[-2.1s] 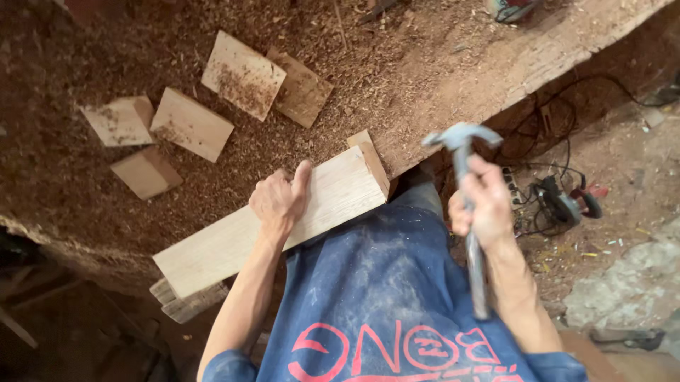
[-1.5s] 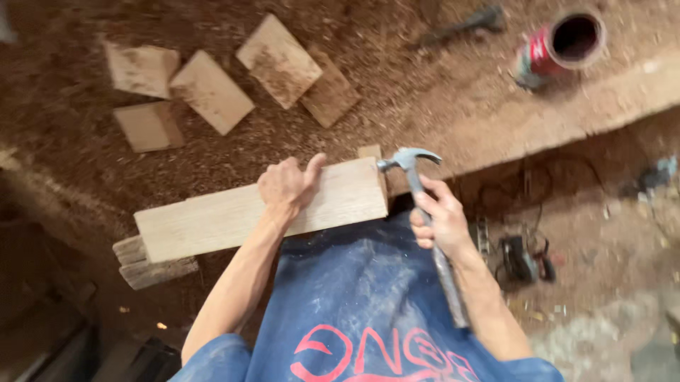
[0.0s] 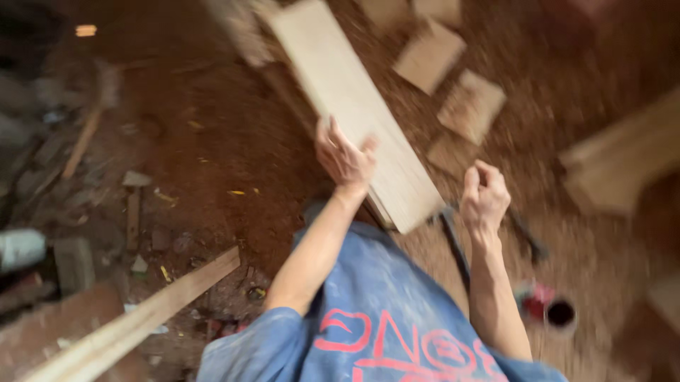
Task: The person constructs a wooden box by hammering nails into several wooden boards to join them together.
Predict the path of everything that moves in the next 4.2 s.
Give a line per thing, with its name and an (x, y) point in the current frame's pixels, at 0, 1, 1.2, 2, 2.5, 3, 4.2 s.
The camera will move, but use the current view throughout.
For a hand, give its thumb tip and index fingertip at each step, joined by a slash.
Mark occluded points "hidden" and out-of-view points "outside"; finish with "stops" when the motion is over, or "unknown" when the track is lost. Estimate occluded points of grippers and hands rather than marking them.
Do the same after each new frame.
long wooden box of boards: (356, 117) (354, 102) (350, 101) (355, 123) (358, 127) (345, 118) (332, 115)
claw hammer: (455, 246) (484, 254) (492, 255) (445, 207) (445, 207) (513, 233) (453, 233)
left hand: (379, 134)/(331, 115) (448, 165)/(410, 168) (443, 161)/(409, 167) (401, 142)/(387, 120) (366, 133)/(361, 160) (372, 136)/(351, 143) (369, 138)/(343, 153)
right hand: (471, 171)/(474, 166) (478, 255)/(479, 245) (490, 260)/(487, 244) (428, 193)/(430, 193) (436, 191)/(440, 196) (508, 222)/(505, 233) (451, 240)/(452, 232)

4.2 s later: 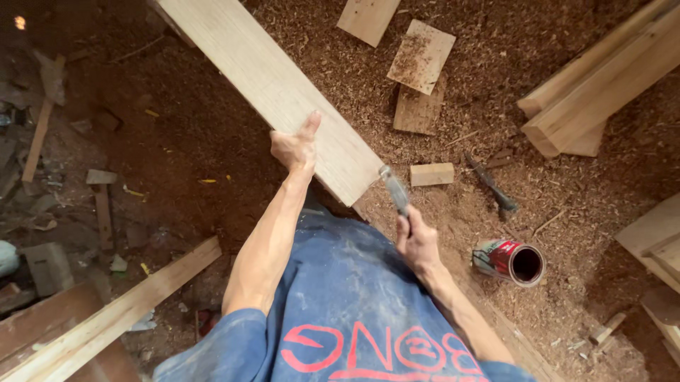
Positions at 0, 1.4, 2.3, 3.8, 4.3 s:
long wooden box of boards: (274, 90) (283, 96) (293, 132) (305, 131) (276, 110)
claw hammer: (406, 218) (441, 210) (424, 168) stops
left hand: (318, 114)/(293, 132) (324, 120)/(295, 135) (294, 144)/(284, 152) (278, 148)/(302, 136) (272, 111)/(270, 103)
right hand: (404, 224)/(406, 216) (432, 218)/(427, 211) (310, 119)/(325, 130) (428, 184)/(428, 172) (366, 170)/(373, 169)

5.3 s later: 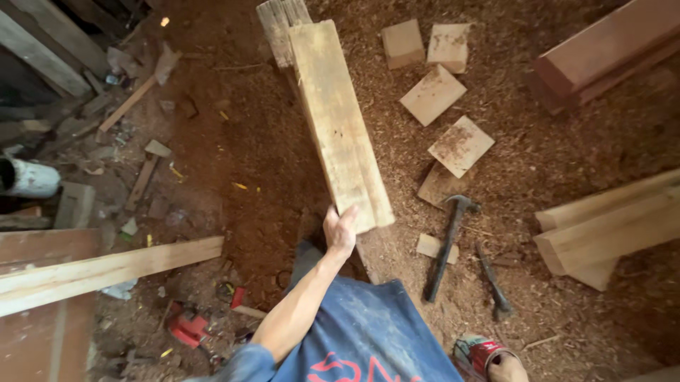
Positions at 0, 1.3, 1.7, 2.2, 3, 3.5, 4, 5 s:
long wooden box of boards: (340, 127) (353, 140) (353, 140) (353, 140) (351, 141) (349, 139) (361, 137) (357, 122)
claw hammer: (447, 244) (447, 244) (447, 244) (447, 244) (448, 264) (442, 255) (447, 285) (447, 274)
metal nail: hidden hidden hidden hidden (388, 206) (388, 210) (380, 224) (380, 224)
left hand: (355, 207)/(349, 204) (361, 239)/(356, 236) (383, 270)/(382, 260) (387, 237)/(397, 244) (393, 212)/(392, 209) (394, 210)/(395, 212) (388, 240)/(410, 196) (384, 232)/(397, 208)
right hand: (478, 351)/(483, 357) (470, 359)/(476, 354) (498, 342)/(509, 343) (427, 267)/(429, 267) (449, 263)/(444, 260) (435, 263)/(446, 244) (442, 279)/(450, 260) (448, 262)/(445, 252)

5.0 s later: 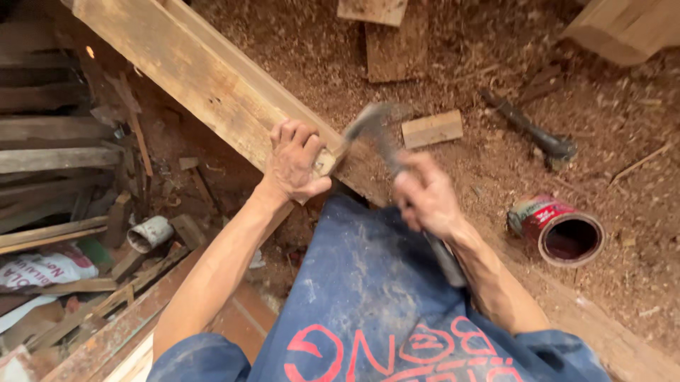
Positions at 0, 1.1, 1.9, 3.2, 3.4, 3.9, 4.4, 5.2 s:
long wooden box of boards: (212, 85) (209, 122) (223, 124) (221, 123) (213, 121) (213, 120) (196, 121) (191, 132)
claw hammer: (409, 186) (415, 226) (377, 224) (377, 235) (384, 210) (429, 214) (354, 213) (413, 220)
left hand: (326, 178)/(320, 144) (324, 205)/(313, 152) (322, 199)/(316, 150) (324, 200)/(320, 149) (326, 201)/(322, 148) (324, 193)/(321, 144) (324, 194)/(321, 146) (308, 175)/(283, 136)
right hand: (404, 171)/(405, 152) (403, 212)/(405, 187) (363, 240)/(363, 222) (368, 254)/(377, 237) (382, 219)/(382, 226) (378, 240)/(377, 216) (363, 222)/(358, 214) (434, 206)/(429, 196)

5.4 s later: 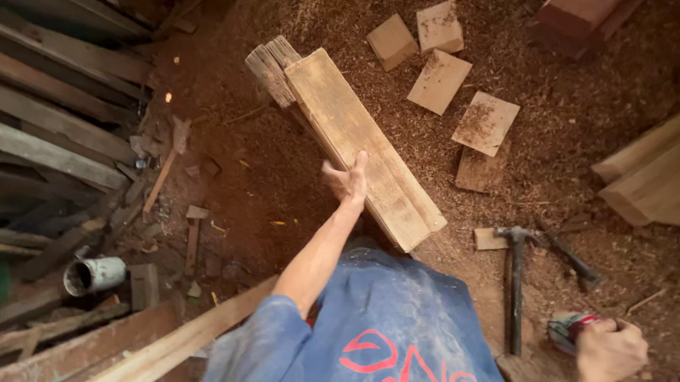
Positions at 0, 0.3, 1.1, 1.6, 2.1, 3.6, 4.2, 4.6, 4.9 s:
long wooden box of boards: (363, 151) (356, 145) (349, 132) (349, 132) (349, 132) (355, 164) (351, 158) stops
claw hammer: (516, 284) (516, 284) (516, 284) (516, 284) (516, 284) (506, 359) (490, 352) (525, 373) outside
metal nail: hidden hidden hidden hidden (457, 281) (474, 263) (467, 266) stops
left hand: (363, 153)/(325, 154) (363, 153)/(367, 164) (354, 209)/(350, 210) (399, 233)/(393, 226) (458, 293)/(461, 286) (467, 261)/(468, 258) (460, 260)/(464, 258) (477, 239)/(449, 209) (485, 241)/(455, 213)
right hand: (626, 336)/(633, 338) (594, 311)/(611, 325) (561, 358)/(568, 351) (576, 352)/(566, 347) (463, 274)/(462, 287) (488, 341)/(495, 326) (478, 328)/(484, 317) (515, 362)/(523, 359) (523, 374)/(529, 371)

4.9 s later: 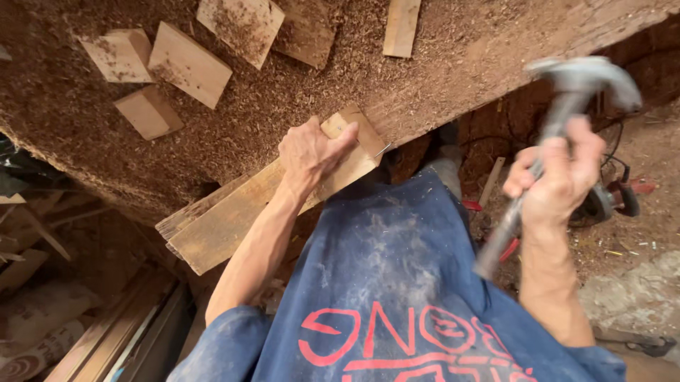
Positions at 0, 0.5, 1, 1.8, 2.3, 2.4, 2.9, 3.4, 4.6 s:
long wooden box of boards: (276, 191) (277, 193) (270, 193) (270, 193) (268, 194) (269, 199) (274, 188) (276, 189) (275, 176)
claw hammer: (540, 159) (500, 164) (483, 188) (509, 164) (454, 211) (480, 191) (462, 208) (523, 165) (471, 98)
left hand: (352, 126)/(319, 143) (351, 129)/(319, 144) (386, 186)/(378, 143) (382, 175)/(375, 163) (385, 170)/(377, 159) (386, 174)/(378, 158) (340, 131)/(308, 147) (337, 127)/(308, 142) (305, 143)/(286, 140)
right hand: (524, 146)/(526, 136) (515, 137)/(522, 125) (476, 162)/(475, 140) (498, 152)/(498, 136) (438, 197)/(439, 175) (470, 176)/(475, 153) (450, 188)/(446, 170) (539, 140)/(544, 145) outside

